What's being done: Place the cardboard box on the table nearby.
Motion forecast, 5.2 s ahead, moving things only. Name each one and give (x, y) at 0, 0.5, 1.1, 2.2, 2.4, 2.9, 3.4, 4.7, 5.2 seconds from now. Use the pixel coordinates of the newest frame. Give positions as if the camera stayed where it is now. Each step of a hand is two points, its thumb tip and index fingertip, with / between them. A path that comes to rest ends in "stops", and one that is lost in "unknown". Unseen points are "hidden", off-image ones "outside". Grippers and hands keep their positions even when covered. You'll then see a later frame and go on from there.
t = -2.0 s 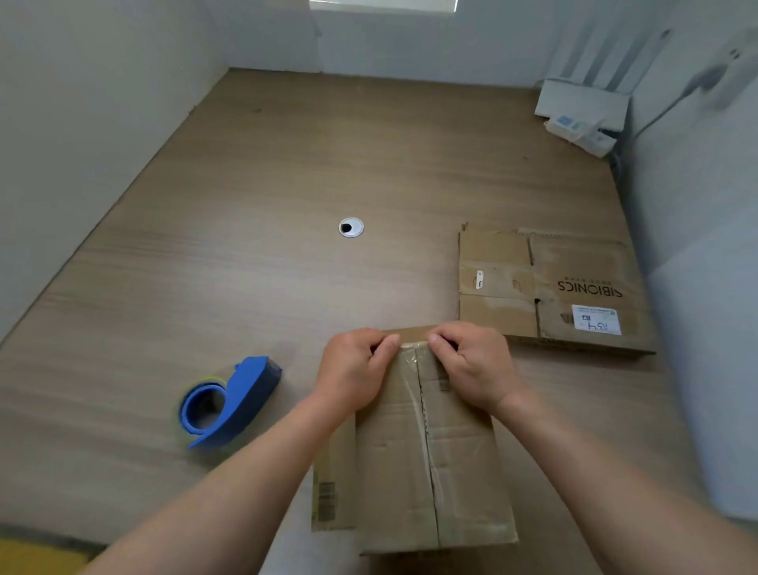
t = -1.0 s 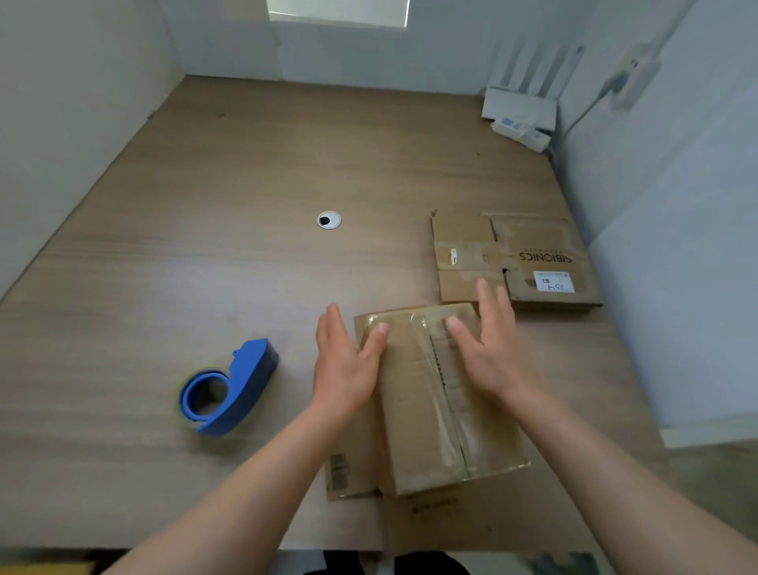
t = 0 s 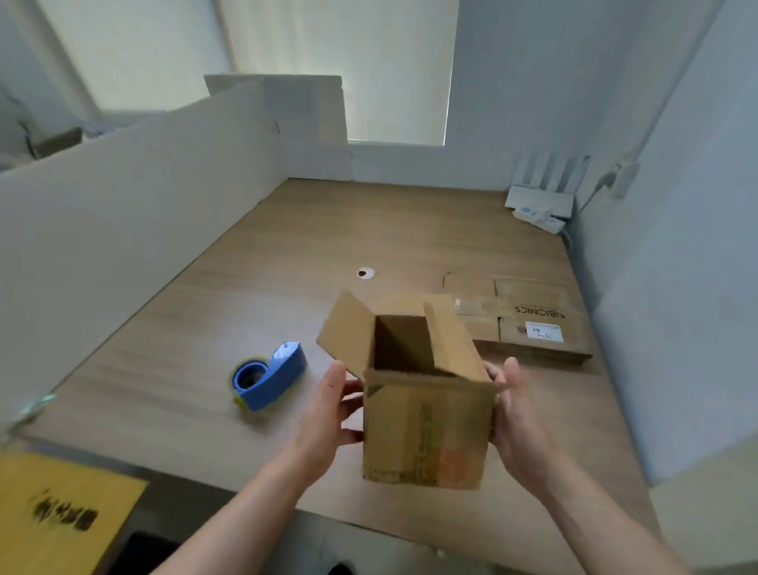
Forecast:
plain brown cardboard box: (420, 397) (424, 426) (438, 411) outside outside outside hidden outside outside
left hand: (340, 345)/(363, 362) (389, 448)/(374, 437) (379, 430)/(372, 448) outside outside unknown
right hand: (507, 359)/(459, 360) (438, 485)/(476, 403) (479, 418)/(469, 439) outside outside unknown

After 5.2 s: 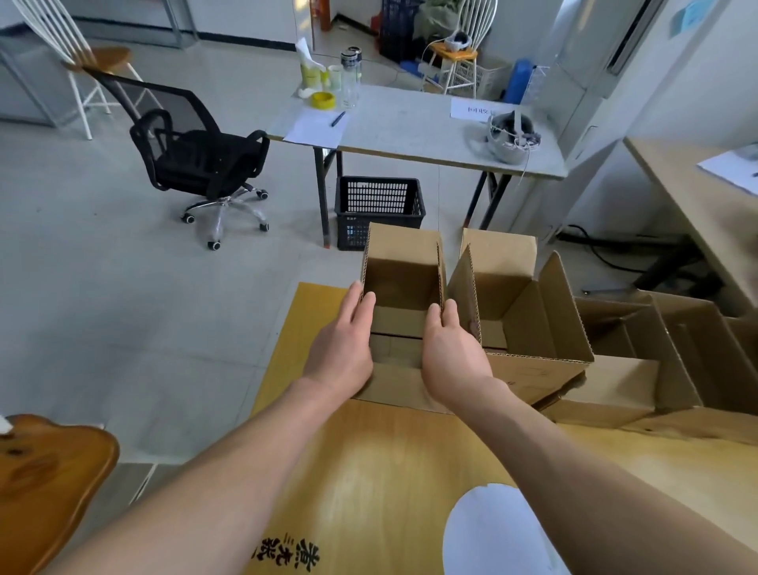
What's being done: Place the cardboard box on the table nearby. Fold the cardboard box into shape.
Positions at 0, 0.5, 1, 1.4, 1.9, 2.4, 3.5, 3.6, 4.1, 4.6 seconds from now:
plain brown cardboard box: (400, 318) (394, 309) (357, 311) (357, 311) hidden hidden hidden hidden hidden hidden
left hand: (348, 343)/(366, 290) (375, 342)/(384, 297) (659, 462)/(652, 406) outside unknown
right hand: (447, 358)/(441, 297) (442, 351)/(444, 308) (745, 488)/(737, 448) outside unknown

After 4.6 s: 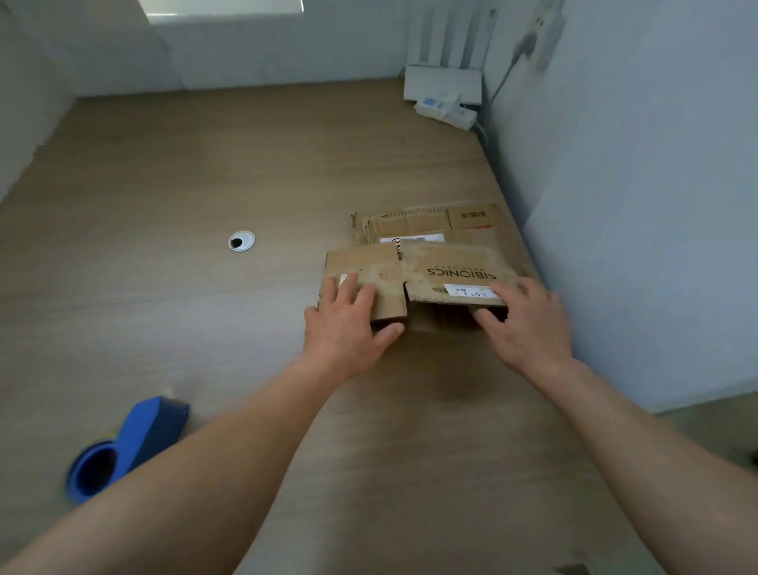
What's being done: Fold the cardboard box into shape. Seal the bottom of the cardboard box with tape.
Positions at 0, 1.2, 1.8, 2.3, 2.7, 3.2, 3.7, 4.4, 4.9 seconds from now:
small SIBIONICS cardboard box with white labels: (426, 282) (416, 437) (423, 450) (358, 462) (355, 452) (352, 449) (348, 446) (348, 455) (357, 465)
blue tape dispenser: (128, 448) (128, 448) (128, 448) (128, 448) (128, 448) (128, 448) (132, 444) (285, 407) (315, 424)
left hand: (398, 323)/(372, 289) (415, 499)/(383, 444) (415, 457)/(353, 403) (331, 415)/(308, 385) (318, 400)/(304, 384) (312, 402)/(296, 377) (152, 467)/(108, 462) (254, 451)/(258, 433) (292, 457)/(288, 438)
right hand: (475, 306)/(490, 290) (455, 416)/(440, 405) (463, 405)/(449, 387) (389, 415)/(396, 398) (394, 395)/(407, 367) (388, 404)/(409, 365) (385, 396)/(403, 358) (379, 407)/(381, 408) (392, 438)/(376, 390)

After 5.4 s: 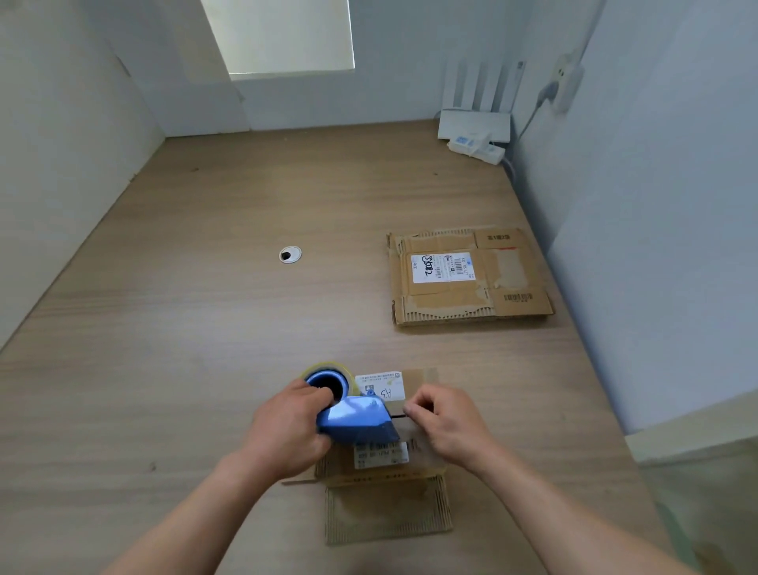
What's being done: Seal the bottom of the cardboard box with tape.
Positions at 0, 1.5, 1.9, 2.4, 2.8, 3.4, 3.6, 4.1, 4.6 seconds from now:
small SIBIONICS cardboard box with white labels: (381, 448) (384, 443) (384, 439) (380, 441) (378, 432) (376, 433) (375, 433) (373, 432) (379, 431)
blue tape dispenser: (347, 410) (347, 404) (346, 402) (340, 407) (244, 425) (286, 421) (299, 417) (212, 413) (208, 425)
left hand: (324, 430)/(322, 415) (363, 389)/(333, 389) (364, 386)/(334, 386) (351, 390)/(320, 394) (256, 408)/(231, 417) (287, 398)/(273, 398) (296, 400)/(283, 393) (217, 444)/(198, 435) (351, 397)/(328, 382)
right hand: (403, 404)/(411, 419) (450, 416)/(452, 432) (405, 460)/(424, 373) (413, 441)/(424, 379) stops

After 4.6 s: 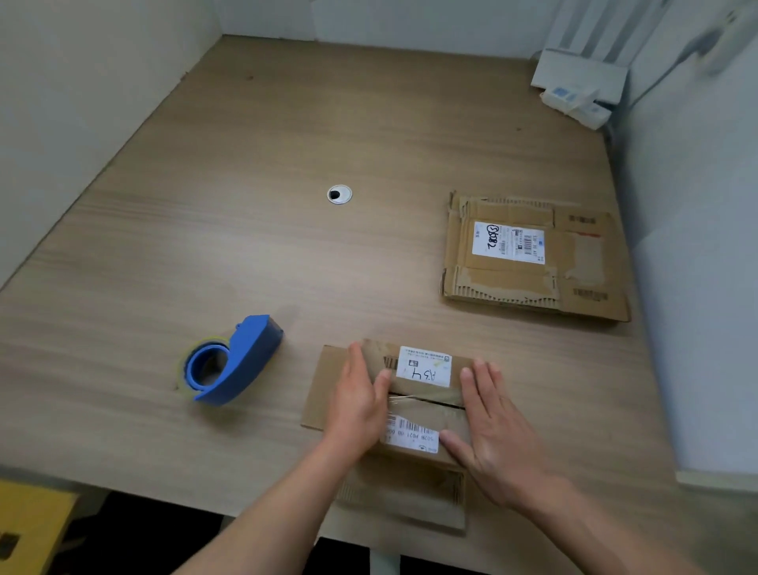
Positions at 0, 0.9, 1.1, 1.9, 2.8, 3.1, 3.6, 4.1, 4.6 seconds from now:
blue tape dispenser: (233, 359) (233, 359) (233, 359) (233, 359) (244, 341) (300, 326) (364, 340) (373, 355) (354, 338)
left hand: (386, 367)/(362, 344) (403, 390)/(372, 352) (407, 378)/(392, 335) (339, 381)/(307, 342) (244, 363)/(229, 361) (271, 357)/(271, 338) (317, 361)/(315, 346) (329, 373)/(324, 355) (340, 334)/(302, 334)
right hand: (447, 432)/(469, 367) (435, 392)/(454, 350) (457, 397)/(468, 370) (448, 397)/(455, 370) (388, 504)/(388, 406) (408, 339)/(410, 298) (452, 368)/(410, 320) (443, 338)/(435, 342) (459, 313)/(458, 330)

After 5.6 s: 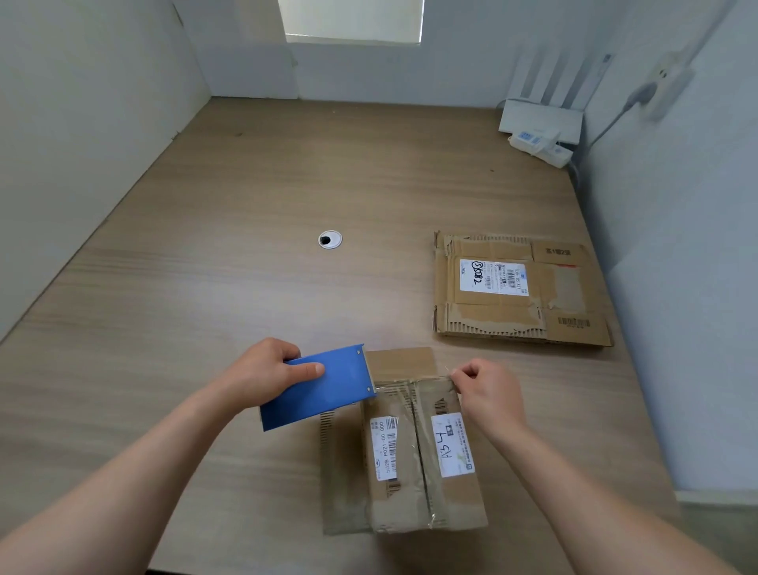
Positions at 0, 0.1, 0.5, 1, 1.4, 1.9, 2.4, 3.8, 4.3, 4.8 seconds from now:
small SIBIONICS cardboard box with white labels: (417, 451) (418, 451) (413, 452) (408, 453) (409, 453) (408, 452) (413, 452) (406, 476) (427, 454) (406, 468)
blue tape dispenser: (317, 387) (320, 387) (319, 390) (284, 401) (321, 393) (235, 400) (230, 416) stops
left hand: (321, 364)/(292, 380) (324, 364)/(297, 381) (327, 367)/(299, 383) (294, 379)/(256, 389) (326, 373)/(319, 364) (239, 447)/(229, 441) (397, 398)/(393, 388) (372, 520)/(336, 474) (387, 435)/(378, 393) (377, 426)/(342, 395)
right hand: (455, 370)/(454, 386) (453, 371)/(451, 385) (403, 414)/(419, 364) (400, 421)/(416, 367) (398, 420)/(417, 366) (399, 422)/(417, 366) (399, 418)/(414, 370) (480, 432)/(460, 430) (486, 486)/(505, 462) (406, 480)/(442, 425)

